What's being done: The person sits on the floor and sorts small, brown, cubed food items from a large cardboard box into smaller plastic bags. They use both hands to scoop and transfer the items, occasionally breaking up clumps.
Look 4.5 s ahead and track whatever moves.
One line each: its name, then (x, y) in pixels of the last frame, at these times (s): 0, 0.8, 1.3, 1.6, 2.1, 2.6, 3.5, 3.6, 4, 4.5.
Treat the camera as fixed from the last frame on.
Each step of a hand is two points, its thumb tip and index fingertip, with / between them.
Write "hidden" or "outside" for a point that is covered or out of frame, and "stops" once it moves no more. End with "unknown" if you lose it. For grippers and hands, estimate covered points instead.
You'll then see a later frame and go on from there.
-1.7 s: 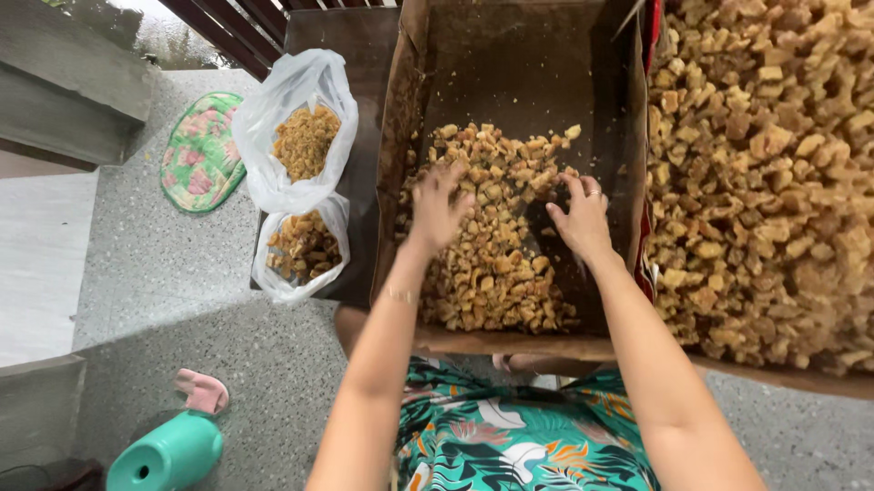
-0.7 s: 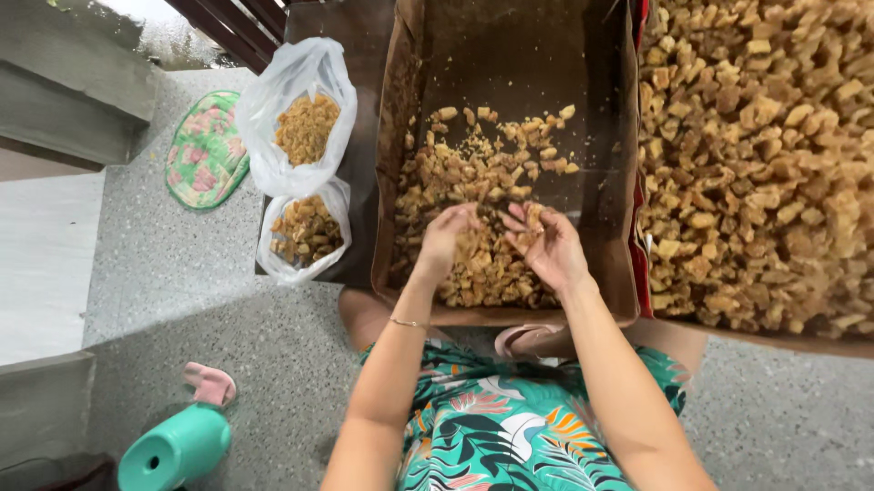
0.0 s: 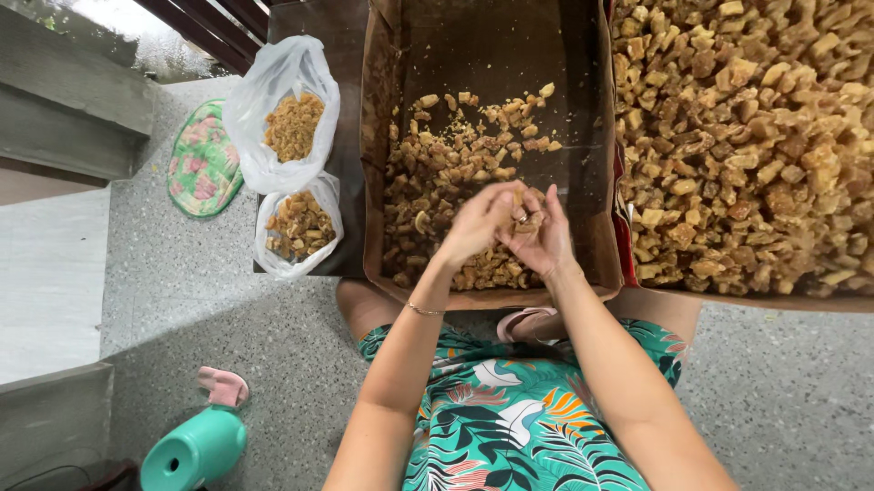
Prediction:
handful of brown food cubes: (526, 218) (532, 223) (529, 218) (524, 226) (540, 216) (522, 221) (552, 228) (548, 224) (533, 215) (535, 215)
single yellowish food piece: hidden hidden hidden hidden (423, 220) (459, 211) (293, 218) (289, 213) hidden hidden
left hand: (507, 198)/(514, 189) (511, 193)/(526, 181) (527, 217)/(527, 193) (494, 196)/(490, 166) (425, 219)/(423, 209) (458, 215)/(451, 184) (300, 221)/(291, 215) (298, 215)/(292, 208) (447, 222)/(442, 195) (473, 238)/(479, 216)
right hand: (556, 180)/(516, 180) (557, 187)/(521, 193) (565, 183)/(508, 181) (566, 183)/(508, 182) (567, 186)/(544, 185) (533, 194)/(523, 180) (573, 206)/(560, 197) (570, 202)/(555, 196) (553, 190)/(539, 189) (563, 188)/(539, 183)

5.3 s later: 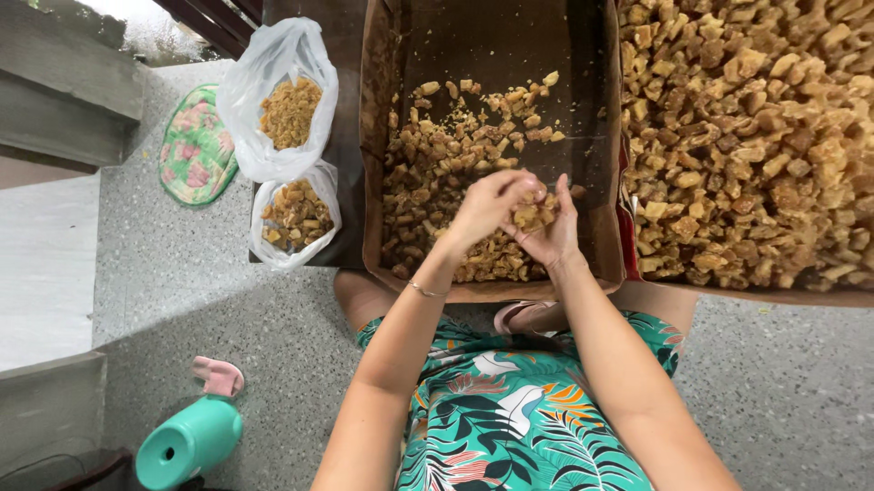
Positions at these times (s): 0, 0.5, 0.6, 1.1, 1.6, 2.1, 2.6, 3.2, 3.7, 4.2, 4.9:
handful of brown food cubes: (534, 213) (538, 212) (540, 211) (553, 203) (543, 201) (541, 202) (547, 202) (546, 199) (757, 117) (755, 107) hidden
left hand: (529, 183)/(534, 181) (524, 187)/(540, 165) (521, 199)/(539, 174) (501, 240)/(505, 215) (464, 207)/(481, 189) (511, 179)/(534, 183) (530, 190)/(542, 173) (457, 198)/(460, 180) (501, 262)/(490, 223) (479, 265)/(480, 233) (516, 212)/(525, 178)
right hand: (567, 178)/(524, 178) (572, 177)/(519, 174) (572, 172)/(519, 174) (592, 177)/(561, 188) (565, 177)/(547, 171) (572, 171)/(541, 169) (580, 175)/(539, 175) (572, 173)/(542, 173) (828, 89)/(773, 87) (765, 81)/(770, 83) (567, 172)/(532, 167)

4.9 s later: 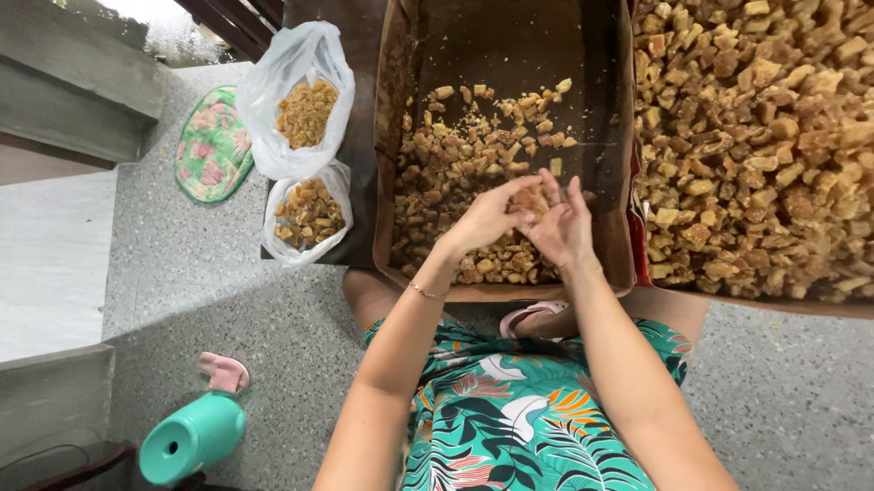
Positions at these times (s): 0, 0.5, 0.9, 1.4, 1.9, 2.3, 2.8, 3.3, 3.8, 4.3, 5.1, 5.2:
handful of brown food cubes: (533, 203) (544, 199) (557, 203) (552, 203) (560, 204) (560, 203) (550, 204) (561, 203) (571, 200) (554, 200) stops
left hand: (525, 215)/(535, 181) (527, 210)/(552, 179) (430, 215)/(411, 186) (483, 226)/(468, 198) (472, 226)/(478, 205) (457, 197)/(461, 191) (487, 189)/(503, 177) (504, 171)/(514, 158) (493, 227)/(488, 214) (510, 179)/(511, 199) (508, 171)/(512, 161) (484, 188)/(484, 179)
right hand: (578, 176)/(542, 171) (583, 175)/(539, 166) (582, 178)/(560, 175) (579, 180)/(559, 179) (595, 177)/(566, 175) (598, 178)/(567, 173) (592, 176)/(549, 167) (581, 176)/(564, 182) (596, 179)/(580, 178) (594, 176)/(557, 168) (571, 177)/(554, 172) (569, 177)/(557, 170)

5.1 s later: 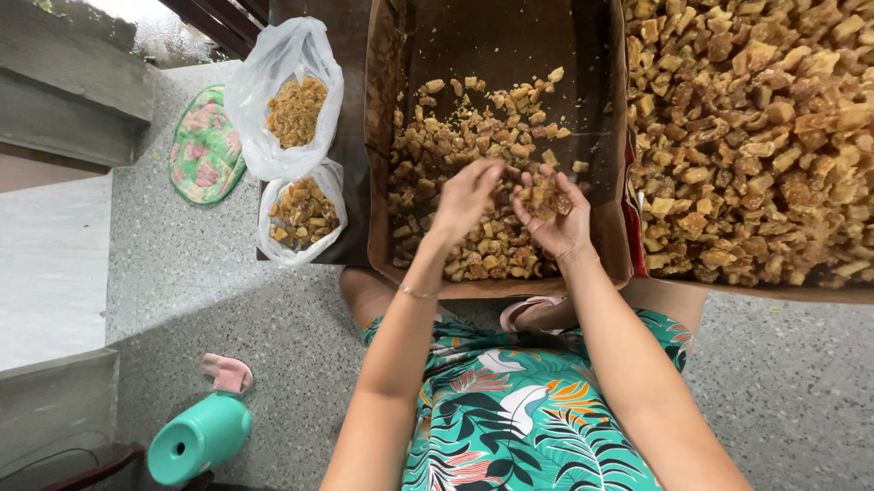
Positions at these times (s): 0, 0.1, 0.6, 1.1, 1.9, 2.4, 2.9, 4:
handful of brown food cubes: (544, 199) (547, 199) (834, 118) hidden hidden hidden hidden hidden
left hand: (498, 170)/(502, 159) (474, 187)/(475, 178) (428, 241)/(407, 210) (450, 284)/(422, 222) (456, 238)/(440, 236) (468, 216)/(456, 230) (502, 216)/(497, 177) (513, 176)/(521, 162)
right hand: (562, 173)/(544, 169) (559, 173)/(548, 166) (841, 56)/(828, 53) (544, 279)/(557, 218) (537, 242)/(551, 240) (503, 223)/(518, 219) (541, 207)/(541, 188) (549, 180)/(523, 176)

